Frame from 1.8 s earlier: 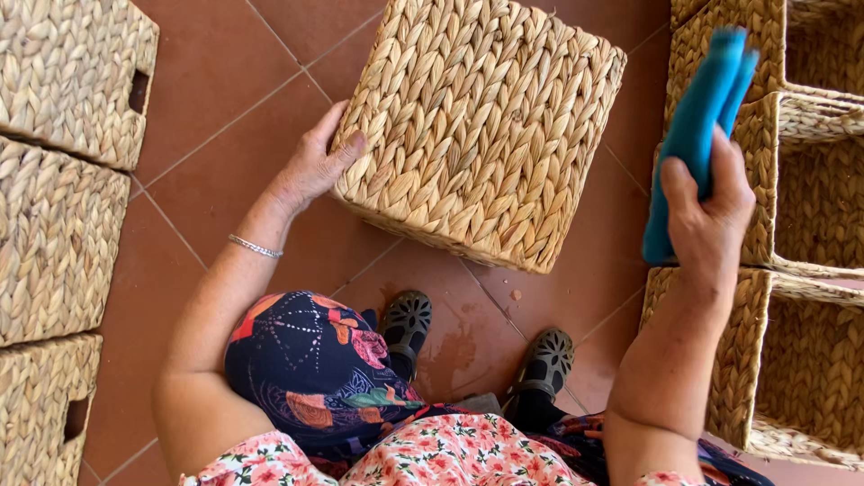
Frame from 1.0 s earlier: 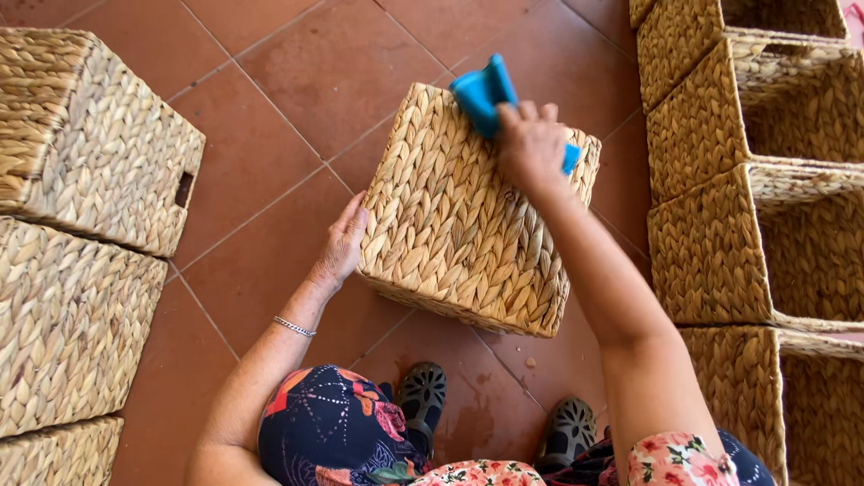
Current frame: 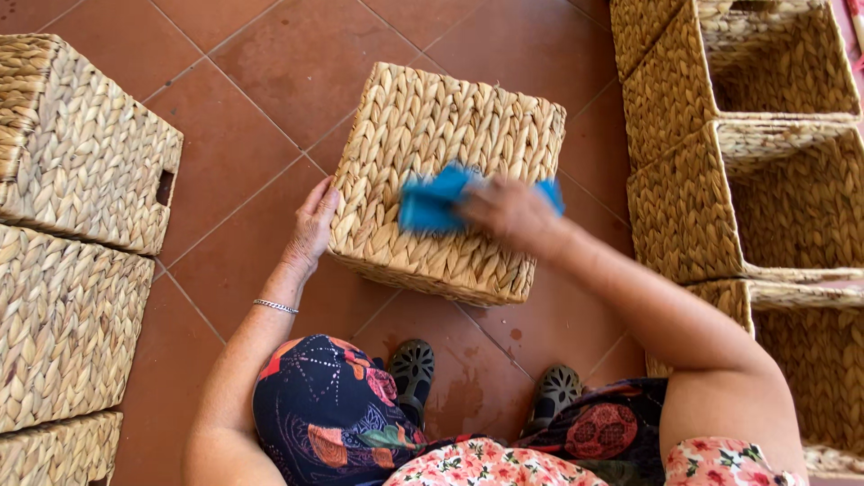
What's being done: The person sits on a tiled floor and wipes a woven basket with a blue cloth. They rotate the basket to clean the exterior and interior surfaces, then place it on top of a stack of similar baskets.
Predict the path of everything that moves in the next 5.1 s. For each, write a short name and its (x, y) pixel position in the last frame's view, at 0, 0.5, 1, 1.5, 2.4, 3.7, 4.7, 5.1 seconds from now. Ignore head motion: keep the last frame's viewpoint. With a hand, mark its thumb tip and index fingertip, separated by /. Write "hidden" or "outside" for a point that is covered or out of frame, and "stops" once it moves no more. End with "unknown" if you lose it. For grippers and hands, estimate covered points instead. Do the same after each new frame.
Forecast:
woven basket: (447, 185) (448, 169) (447, 181) (442, 177) (450, 178) (450, 188) (486, 122) (482, 126)
blue cloth: (459, 201) (461, 279) (588, 140) (533, 168) (560, 209) (571, 171) (639, 151) (493, 126)
left hand: (335, 191)/(335, 179) (333, 188)/(334, 179) (332, 187)/(335, 180) (332, 187)/(332, 180) (543, 172)/(542, 172) (396, 94)/(347, 56) (407, 178)/(380, 160) (424, 191)/(393, 159)
right hand: (494, 212)/(452, 211) (506, 303)/(463, 282) (588, 134)/(587, 118) (563, 190)/(554, 179) (550, 204)/(554, 197) (573, 153)/(568, 156) (635, 170)/(642, 141) (491, 167)/(485, 141)

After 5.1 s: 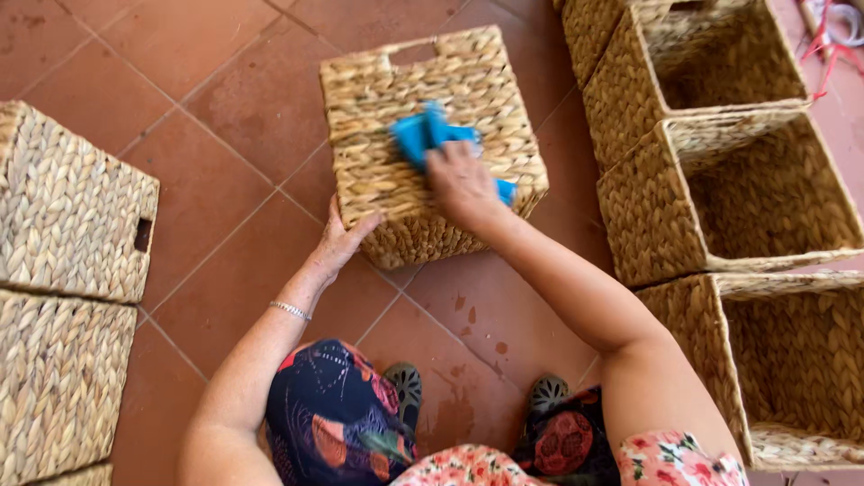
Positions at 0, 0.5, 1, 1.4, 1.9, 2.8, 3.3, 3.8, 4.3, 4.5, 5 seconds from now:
woven basket: (429, 146) (429, 133) (425, 136) (425, 141) (445, 241) (435, 294) (439, 295) (422, 258) (410, 251) (397, 236) (392, 237)
blue cloth: (439, 146) (549, 89) (389, 118) (531, 109) (540, 287) (594, 266) (554, 276) (552, 296) (516, 293) (535, 304) (459, 253)
left hand: (377, 216)/(350, 186) (380, 209)/(337, 175) (375, 209)/(336, 173) (368, 223)/(340, 178) (339, 257)/(333, 209) (350, 183)/(317, 153) (367, 185)/(334, 158) (500, 278)/(485, 205) (445, 271)/(440, 195) (421, 250)/(411, 172) (390, 205)/(366, 141)
right hand: (442, 185)/(433, 161) (540, 110)/(549, 94) (419, 139)/(403, 126) (523, 104)/(531, 88) (554, 331)/(550, 308) (589, 293)/(593, 258) (567, 304)/(551, 268) (532, 311)/(537, 268) (512, 316)/(504, 270) (532, 316)/(522, 281) (485, 309)/(468, 264)

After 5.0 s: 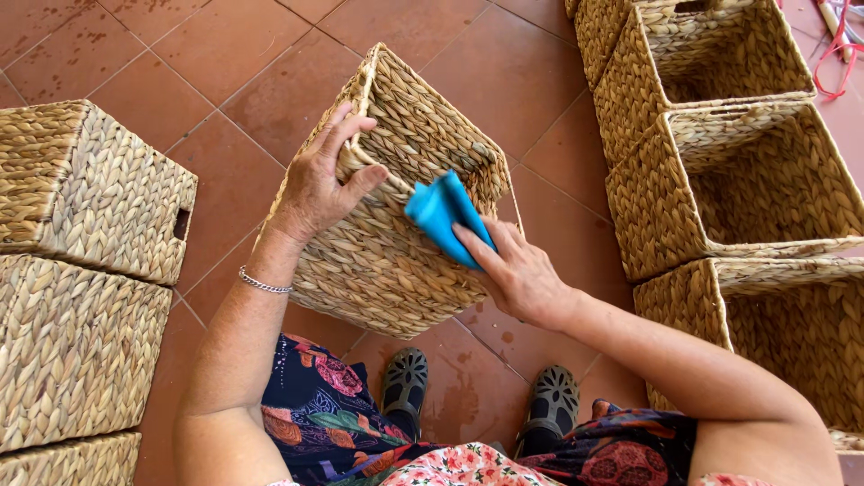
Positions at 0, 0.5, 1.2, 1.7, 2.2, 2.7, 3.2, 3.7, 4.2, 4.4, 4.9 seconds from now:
woven basket: (391, 203) (372, 205) (369, 202) (362, 217) (367, 215) (363, 205) (359, 211) (363, 221) (352, 219) stops
blue cloth: (452, 220) (529, 237) (539, 277) (417, 306) (503, 152) (493, 190) (513, 121) (332, 136) (352, 109) (279, 166) (484, 122)
left hand: (389, 172)/(370, 118) (371, 177)/(358, 125) (298, 174)/(287, 131) (247, 166)/(251, 183) (271, 164)/(265, 179) (265, 157)/(273, 137) (316, 174)/(306, 125) (302, 191)/(295, 141) (294, 184)/(301, 139) (317, 176)/(311, 151) (297, 183)/(294, 151)
right hand: (476, 274)/(459, 228) (531, 252)/(515, 218) (551, 292)/(520, 272) (448, 343)/(417, 314) (524, 166)/(514, 151) (489, 210)/(488, 173) (510, 103)/(510, 75) (378, 172)/(340, 142) (388, 156)/(358, 130) (346, 198)/(297, 176) (477, 129)/(479, 110)

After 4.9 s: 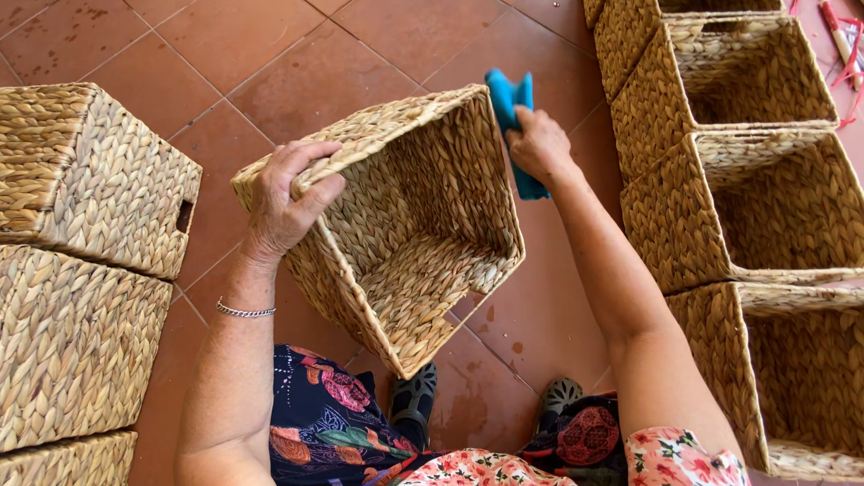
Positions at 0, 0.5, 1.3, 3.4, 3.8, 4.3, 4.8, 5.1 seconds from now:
woven basket: (391, 223) (385, 219) (391, 216) (409, 230) (410, 223) (430, 187) (445, 180) (421, 181)
blue cloth: (516, 128) (533, 238) (549, 266) (533, 159) (521, 256) (523, 235) (458, 252) (462, 278)
left hand: (337, 184)/(335, 150) (283, 168)/(289, 147) (295, 159)/(304, 143) (349, 167)/(352, 168) (348, 166)/(356, 148) (347, 138)/(353, 122) (368, 90)/(382, 95) (337, 93)/(341, 88)
right hand: (508, 134)/(511, 115) (520, 227)/(516, 213) (533, 260)/(528, 262) (534, 170)/(503, 153) (535, 263)/(513, 259) (538, 262)/(513, 245) (446, 310)/(447, 253) (451, 325)/(447, 277)

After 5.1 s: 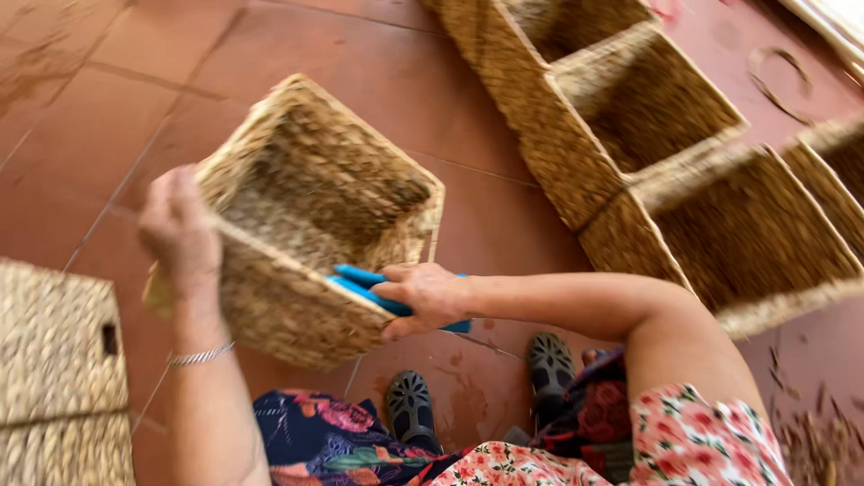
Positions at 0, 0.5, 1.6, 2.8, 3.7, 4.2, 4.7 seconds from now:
woven basket: (304, 223) (285, 238) (310, 243) (299, 243) (304, 240) (311, 240) (293, 237)
blue cloth: (385, 293) (403, 277) (325, 221) (375, 288) (374, 285) (354, 222) (422, 259)
left hand: (179, 176)/(185, 168) (225, 221)/(154, 174) (267, 206)/(237, 170) (234, 213)/(209, 183) (259, 200)/(230, 169) (273, 190)/(241, 163) (213, 194)/(197, 173)
right hand: (391, 341)/(372, 299) (395, 309)/(383, 274) (344, 262)/(323, 225) (413, 321)/(377, 302) (423, 305)/(383, 304) (370, 266)/(349, 216) (430, 288)/(409, 250)

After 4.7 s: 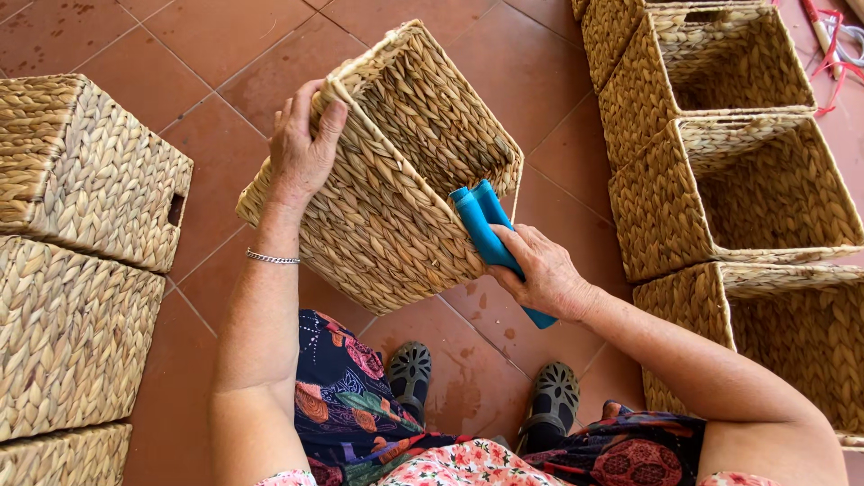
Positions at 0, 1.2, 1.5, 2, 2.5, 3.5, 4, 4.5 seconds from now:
blue cloth: (497, 243) (527, 233) (471, 178) (501, 197) (497, 196) (473, 158) (487, 212) (492, 229)
left hand: (341, 108)/(329, 86) (324, 99)/(306, 79) (319, 101)/(294, 82) (328, 100)/(303, 81) (319, 101)/(298, 83) (332, 103)/(308, 83) (328, 106)/(304, 85) (309, 110)/(295, 88)
right hand: (492, 273)/(488, 229) (527, 260)/(517, 217) (473, 218)/(473, 163) (497, 233)/(499, 179) (493, 230)/(497, 177) (469, 200)/(473, 145) (481, 244)/(479, 194) (493, 260)/(481, 215)

